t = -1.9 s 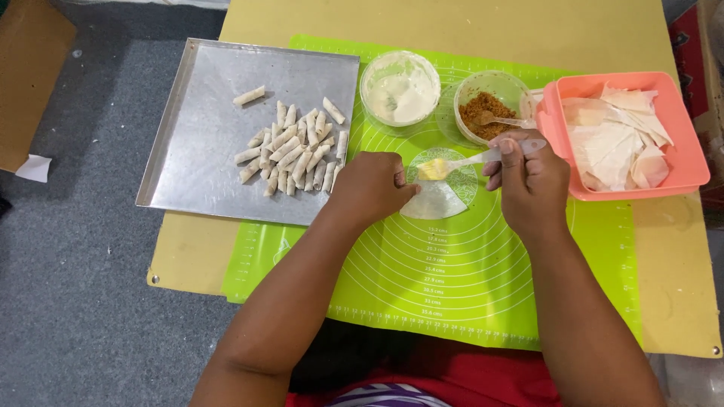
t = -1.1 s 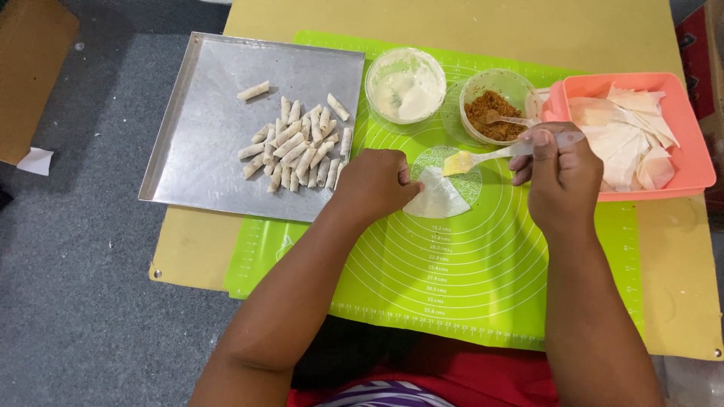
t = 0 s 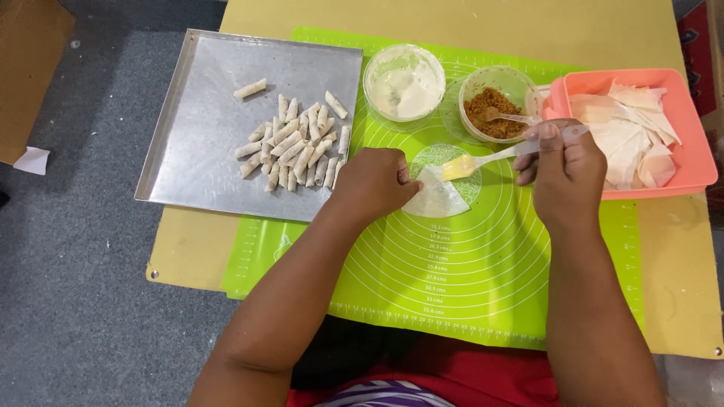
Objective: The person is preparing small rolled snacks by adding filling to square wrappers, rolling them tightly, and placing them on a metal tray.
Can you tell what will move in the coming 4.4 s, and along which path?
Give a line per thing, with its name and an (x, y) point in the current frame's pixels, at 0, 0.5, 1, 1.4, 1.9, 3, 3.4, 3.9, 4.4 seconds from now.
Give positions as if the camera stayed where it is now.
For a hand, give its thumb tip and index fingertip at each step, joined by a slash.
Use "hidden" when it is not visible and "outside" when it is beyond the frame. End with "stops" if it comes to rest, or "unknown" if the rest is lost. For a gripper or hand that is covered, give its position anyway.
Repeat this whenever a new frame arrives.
pastry brush with yellow head: (509, 151) (503, 154) (501, 153) (502, 154) (542, 106) (443, 69) stops
small clear plastic spoon: (511, 116) (511, 116) (511, 116) (511, 116) (511, 116) (511, 116) (502, 118) (512, 114) (490, 125)
left hand: (420, 186)/(401, 186) (419, 184)/(401, 187) (419, 186)/(401, 185) (420, 185)/(402, 185) (416, 159)/(402, 174) (434, 147)/(428, 109) (465, 157)/(456, 121) (435, 172)/(461, 125) (439, 170)/(460, 130)
right hand: (552, 123)/(530, 136) (540, 129)/(521, 140) (541, 129)/(522, 140) (542, 130)/(523, 139) (612, 105)/(586, 105) (533, 111)/(528, 100) (553, 132)/(548, 124) (535, 117)/(537, 119) (502, 131)/(502, 131)

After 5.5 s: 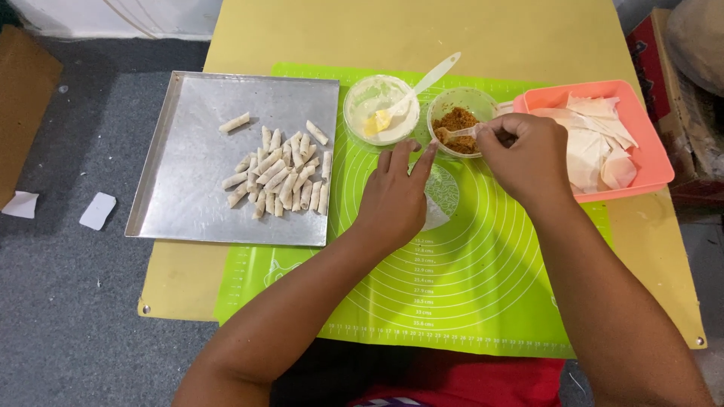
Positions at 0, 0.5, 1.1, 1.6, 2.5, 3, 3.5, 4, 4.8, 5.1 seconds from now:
small clear plastic spoon: (462, 132) (474, 127) (444, 193) (442, 199) (444, 193) (472, 145) stops
thin white pastry wrapper: (434, 215) (434, 215) (434, 215) (434, 215) (434, 215) (434, 215) (406, 214) (408, 216) (417, 217) (417, 216)
left hand: (418, 187)/(433, 149) (413, 179)/(419, 136) (393, 208)/(384, 200) (393, 210)/(384, 200) (388, 208)/(384, 201) (392, 220)/(380, 214) (384, 217)/(379, 214) (385, 215)/(380, 215) (400, 213)/(393, 216) (398, 216)/(395, 205)
right hand: (486, 130)/(481, 133) (511, 123)/(507, 142) (475, 192)/(469, 194) (472, 203)/(470, 199) (471, 199)/(470, 199) (497, 157)/(498, 153) (451, 216)/(457, 211) (440, 218)/(445, 217) (445, 215)/(444, 209) (444, 217)/(443, 210)

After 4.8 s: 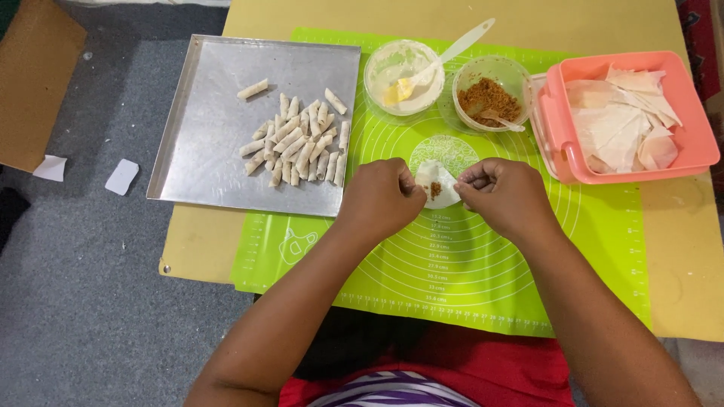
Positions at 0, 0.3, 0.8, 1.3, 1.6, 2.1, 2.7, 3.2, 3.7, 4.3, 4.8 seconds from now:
left hand: (417, 187)/(410, 190) (416, 190)/(412, 178) (423, 183)/(419, 172) (419, 188)/(420, 177) (418, 191)/(420, 179) (415, 190)/(417, 174) (413, 187)/(417, 174) (421, 191)/(425, 178) (421, 195)/(426, 181) (418, 199)/(425, 197) (419, 202)/(420, 195)
right hand: (465, 190)/(464, 185) (463, 193)/(462, 186) (461, 189)/(460, 184) (452, 186)/(450, 185) (444, 187)/(442, 181) (438, 190)/(433, 182) (437, 196)/(430, 187) (439, 197)/(433, 186) (443, 194)/(440, 182) (462, 203)/(450, 199) (438, 197)/(438, 194)

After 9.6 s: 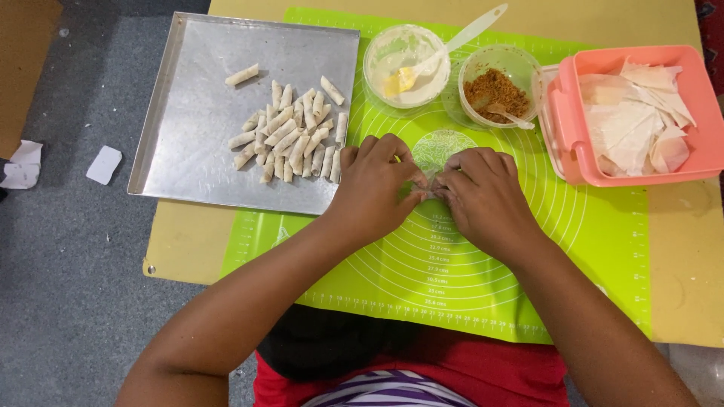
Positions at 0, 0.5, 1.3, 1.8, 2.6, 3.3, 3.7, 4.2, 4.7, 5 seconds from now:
thin white pastry wrapper: (428, 189) (428, 183) (436, 182) (432, 180) (429, 178) (429, 174) stops
left hand: (418, 191)/(416, 184) (423, 188)/(416, 187) (425, 186)/(417, 183) (425, 185)/(417, 181) (421, 177)/(415, 176) (421, 170)/(415, 170) stops
right hand: (444, 189)/(445, 186) (439, 191)/(443, 187) (457, 178)/(449, 174) (450, 192)/(445, 185) (442, 181)/(442, 177) (444, 175)/(443, 169) (449, 176)/(447, 170) (442, 172)/(439, 168) (444, 173)/(440, 167) (445, 179)/(441, 166)

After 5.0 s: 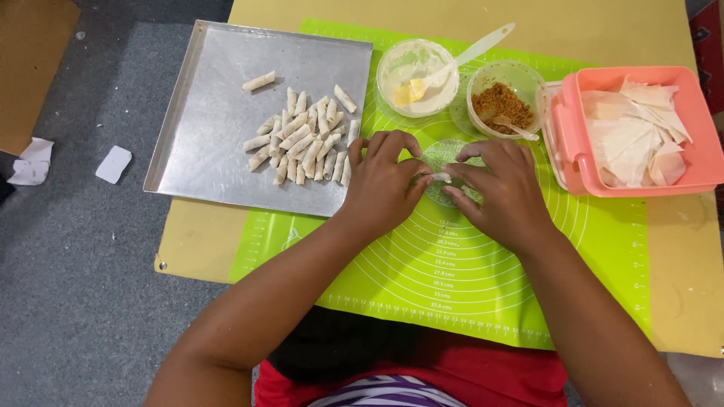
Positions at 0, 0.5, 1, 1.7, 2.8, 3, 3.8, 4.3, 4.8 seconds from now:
thin white pastry wrapper: (440, 176) (446, 178) (451, 175) (405, 148) hidden hidden hidden hidden hidden
thin white pastry wrapper: hidden hidden hidden hidden hidden hidden (619, 119) (475, 139) (457, 156)
left hand: (429, 174)/(422, 172) (435, 182)/(431, 175) (437, 182)/(433, 180) (307, 138)/(308, 124) (345, 146)/(341, 120) (449, 162)/(450, 124) (584, 152)/(582, 107) (464, 140)/(453, 133) (439, 141)/(442, 130)
right hand: (452, 186)/(449, 173) (460, 177)/(458, 175) (462, 176)/(462, 176) (409, 148)/(411, 141) (473, 130)/(468, 122) (590, 126)/(581, 120) (641, 110)/(643, 104) (495, 134)/(496, 126) (481, 156)/(474, 150)

